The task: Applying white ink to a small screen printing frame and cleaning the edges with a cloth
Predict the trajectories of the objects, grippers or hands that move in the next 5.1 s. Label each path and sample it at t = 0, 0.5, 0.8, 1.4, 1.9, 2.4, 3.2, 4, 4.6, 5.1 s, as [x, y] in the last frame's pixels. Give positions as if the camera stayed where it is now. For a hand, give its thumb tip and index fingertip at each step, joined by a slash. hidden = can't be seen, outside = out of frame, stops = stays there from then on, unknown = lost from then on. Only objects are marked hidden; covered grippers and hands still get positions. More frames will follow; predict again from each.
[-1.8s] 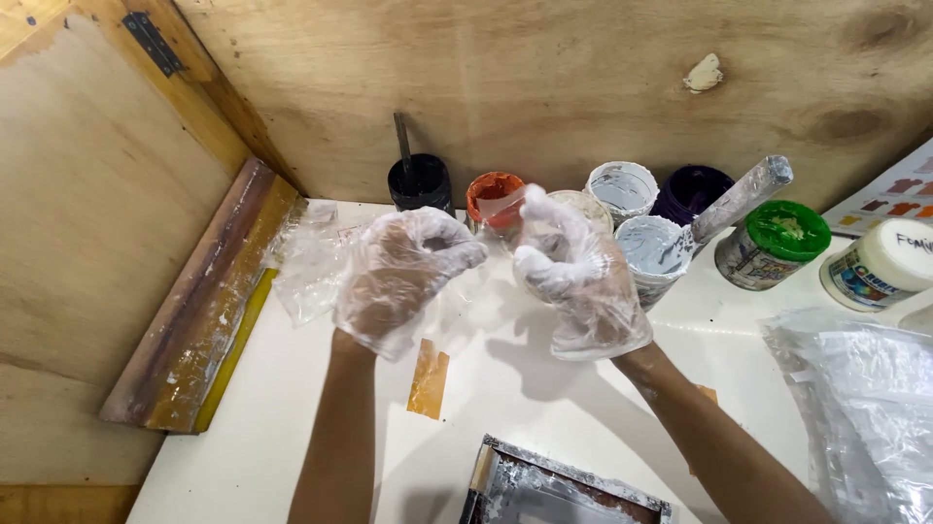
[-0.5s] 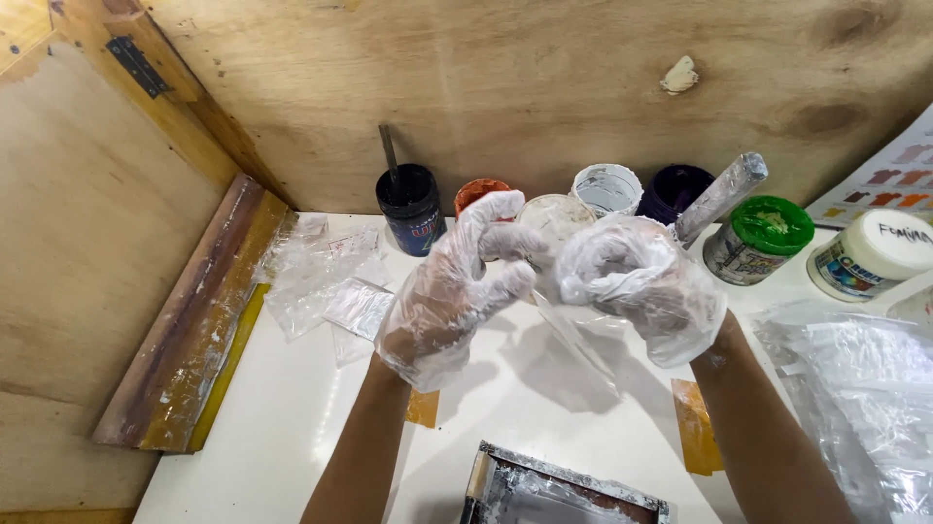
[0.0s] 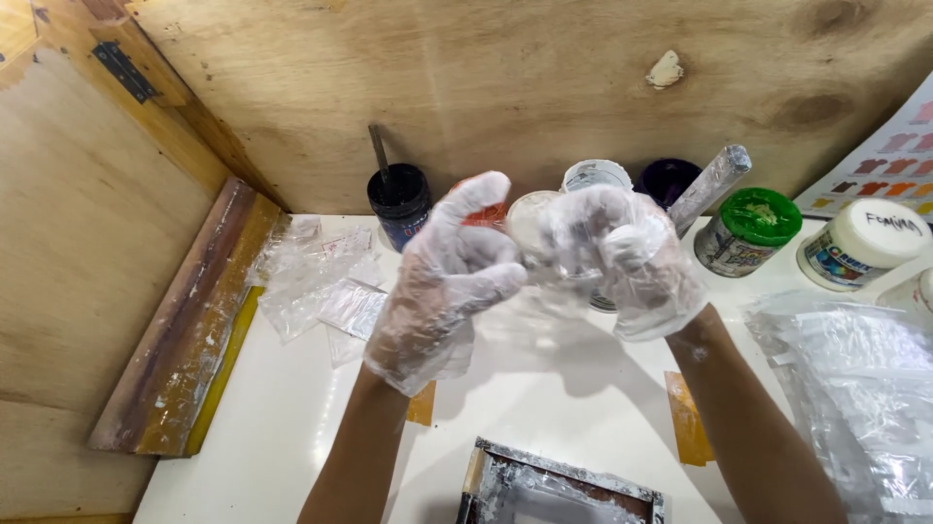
clear plastic strip of bags: [542, 298] [484, 261] [513, 349] [540, 382] [547, 383] [550, 383] [558, 387] [564, 390] [563, 391] [486, 370]
left hand: [527, 284]/[497, 188] [404, 228]/[375, 199] [441, 314]/[408, 287] [458, 380]/[441, 357] [459, 397]/[434, 347] [446, 371]/[407, 339] [457, 383]/[441, 353] [447, 380]/[421, 344] [451, 386]/[418, 335] [420, 355]/[409, 342]
right hand: [547, 239]/[512, 243] [565, 345]/[495, 294] [593, 380]/[568, 343] [626, 374]/[622, 345] [632, 367]/[642, 347] [641, 366]/[645, 323] [645, 366]/[657, 318] [667, 384]/[667, 316] [680, 397]/[660, 323] [746, 320]/[746, 335]

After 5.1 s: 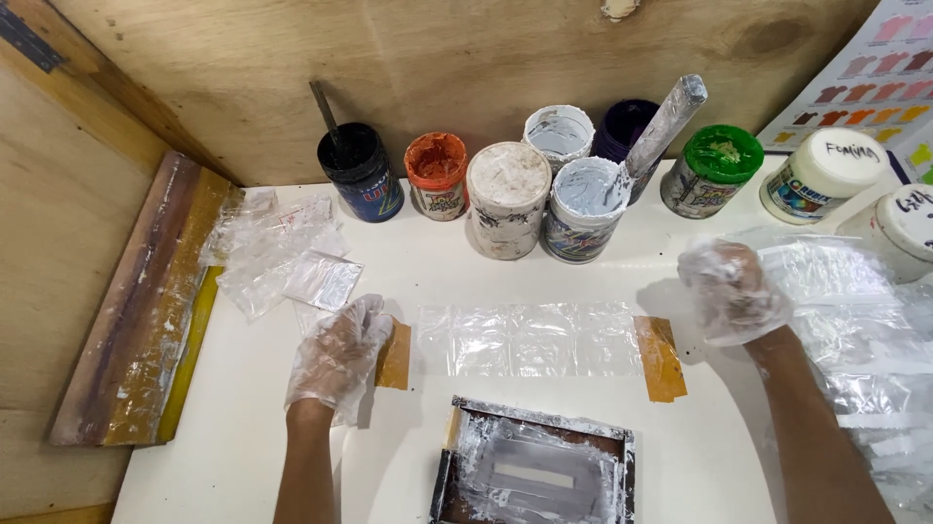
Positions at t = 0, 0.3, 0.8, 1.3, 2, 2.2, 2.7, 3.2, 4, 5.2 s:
left hand: [387, 319]/[376, 308] [409, 363]/[425, 272] [604, 304]/[634, 282] [577, 389]/[606, 360] [542, 343]/[555, 310] [559, 309]/[584, 304] [597, 312]/[592, 247] [618, 312]/[617, 217] [265, 217]/[312, 111] [198, 177]/[250, 256]
right hand: [710, 258]/[710, 273] [704, 239]/[715, 242] [776, 102]/[728, 23] [855, 173]/[772, 2] [872, 128]/[799, 63] [871, 129]/[707, 1] [676, 118]/[672, 49] [705, 138]/[718, 43] [550, 288]/[538, 228] [511, 307]/[466, 296]

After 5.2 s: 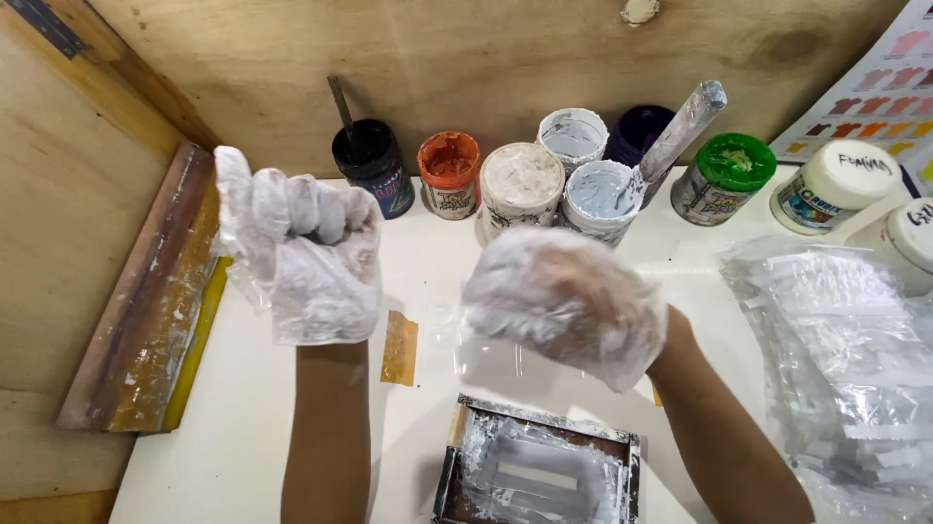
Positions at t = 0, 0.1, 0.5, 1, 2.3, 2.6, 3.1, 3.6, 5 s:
clear plastic strip of bags: [510, 364] [510, 364] [510, 364] [510, 364] [535, 349] stops
small yellowish squeegee: [458, 425] [458, 425] [455, 434] [528, 315] [628, 294] [636, 280] [634, 277] [635, 279] [634, 292]
left hand: [228, 164]/[274, 244] [207, 167]/[270, 251] [182, 173]/[247, 253] [366, 222]/[368, 235] [434, 365]/[415, 290] [446, 338]/[411, 275] [439, 322]/[401, 280] [433, 319]/[441, 316] [466, 454]/[444, 422]
right hand: [529, 305]/[484, 292] [565, 350]/[478, 326] [461, 425]/[469, 408] [649, 345]/[532, 290] [627, 285]/[612, 286] [634, 268]/[617, 266] [626, 261]/[608, 263] [631, 264]/[612, 264] [645, 273]/[636, 306]

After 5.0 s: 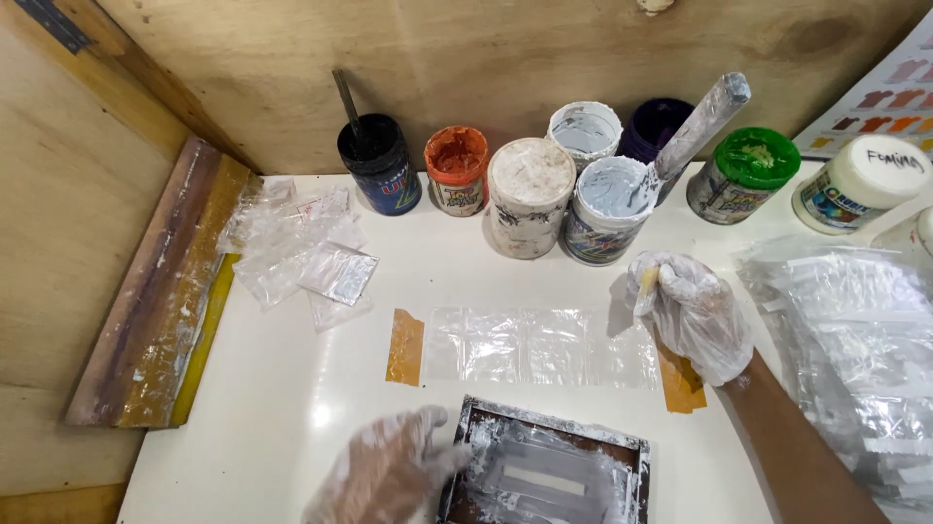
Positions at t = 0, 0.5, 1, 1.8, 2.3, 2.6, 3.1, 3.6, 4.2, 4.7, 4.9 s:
small screen printing frame: [544, 470] [511, 459] [375, 332] [391, 326] [407, 337] [421, 340] [426, 343] [425, 340] [426, 342] [410, 342] [367, 320]
small yellowish squeegee: [646, 288] [641, 282] [642, 279] [638, 276] [640, 281] [639, 281] [640, 279] [637, 282] [492, 266] [486, 282] [493, 275]
left hand: [469, 449]/[447, 415] [431, 402]/[442, 382] [356, 283]/[341, 268] [405, 239]/[405, 237] [414, 260]/[408, 244] [415, 263]/[417, 254] [435, 267]/[422, 259] [372, 235]/[368, 210] [386, 293]/[370, 281] [390, 289]/[367, 293] [323, 289]/[315, 297]
right hand: [658, 268]/[647, 301] [654, 267]/[639, 298] [648, 258]/[633, 276] [649, 260]/[634, 276] [645, 257]/[637, 257] [646, 260]/[631, 278] [643, 256]/[632, 261] [645, 262]/[634, 265] [497, 266]/[499, 263] [494, 279]/[494, 278] [493, 275]/[495, 274]

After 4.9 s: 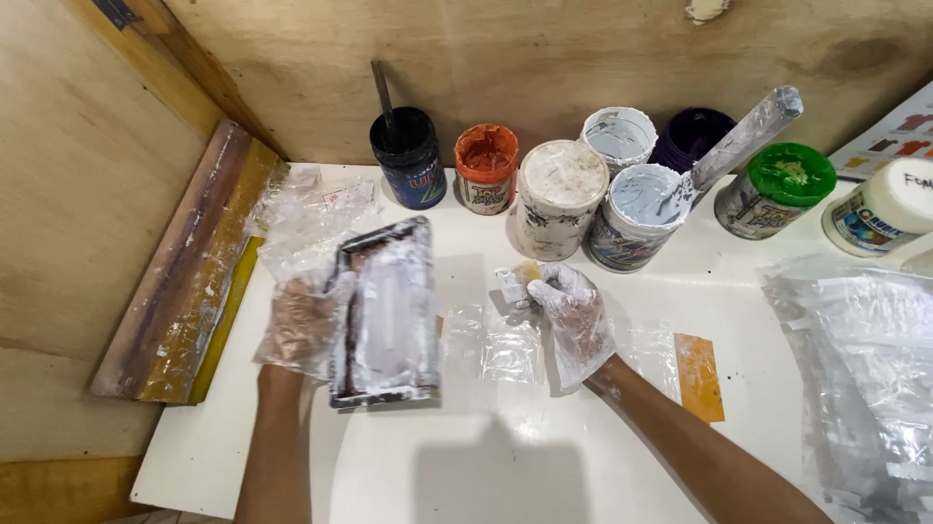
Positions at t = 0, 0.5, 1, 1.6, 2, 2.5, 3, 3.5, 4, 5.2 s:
small screen printing frame: [385, 316] [441, 342] [442, 341] [440, 345] [443, 345] [437, 341] [443, 343] [443, 345] [440, 341] [355, 299]
small yellowish squeegee: [519, 279] [534, 264] [527, 270] [448, 288] [432, 307] [431, 355] [452, 285] [441, 301] [428, 382] [522, 280]
left hand: [344, 282]/[335, 289] [419, 283]/[405, 284] [423, 281]/[403, 294] [416, 289]/[400, 295] [419, 283]/[398, 291] [406, 287]/[392, 286] [394, 294]/[395, 314] [420, 306]/[406, 319] [414, 292]/[397, 296] [332, 271]/[317, 264]
right hand: [519, 279]/[520, 278] [549, 268]/[551, 267] [545, 272]/[546, 269] [456, 284]/[444, 278] [459, 323]/[452, 310] [448, 372]/[451, 363] [451, 300]/[450, 297] [469, 310]/[458, 304] [429, 387]/[432, 404] [528, 277]/[528, 278]

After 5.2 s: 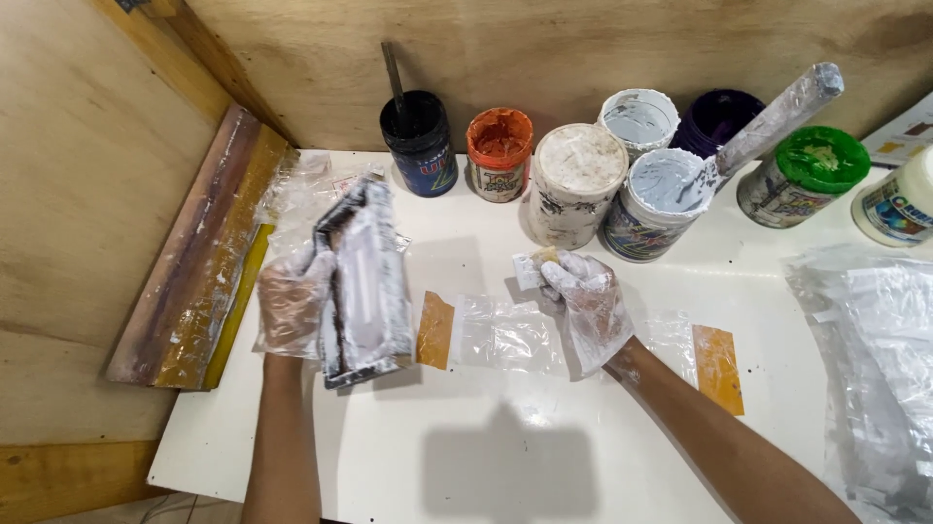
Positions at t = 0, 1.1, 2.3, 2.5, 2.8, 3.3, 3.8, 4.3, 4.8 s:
small screen printing frame: [364, 287] [442, 317] [489, 340] stops
small yellowish squeegee: [535, 268] [563, 247] [535, 276] [536, 275] [535, 274] [535, 280] [529, 283] [524, 284] [501, 280]
left hand: [341, 259]/[325, 251] [410, 271]/[398, 265] [459, 292]/[451, 300] [460, 290]/[447, 273] [464, 273]/[447, 284] [465, 294]/[452, 309] [476, 281]/[466, 243] [463, 278]/[467, 245] [462, 281]/[468, 244]
right hand: [541, 265]/[541, 265] [572, 232]/[561, 254] [556, 291]/[544, 261] [554, 283]/[535, 270] [553, 269]/[544, 258] [543, 265]/[528, 269] [529, 268]/[525, 265] [516, 274]/[520, 263] [500, 277]/[490, 275]

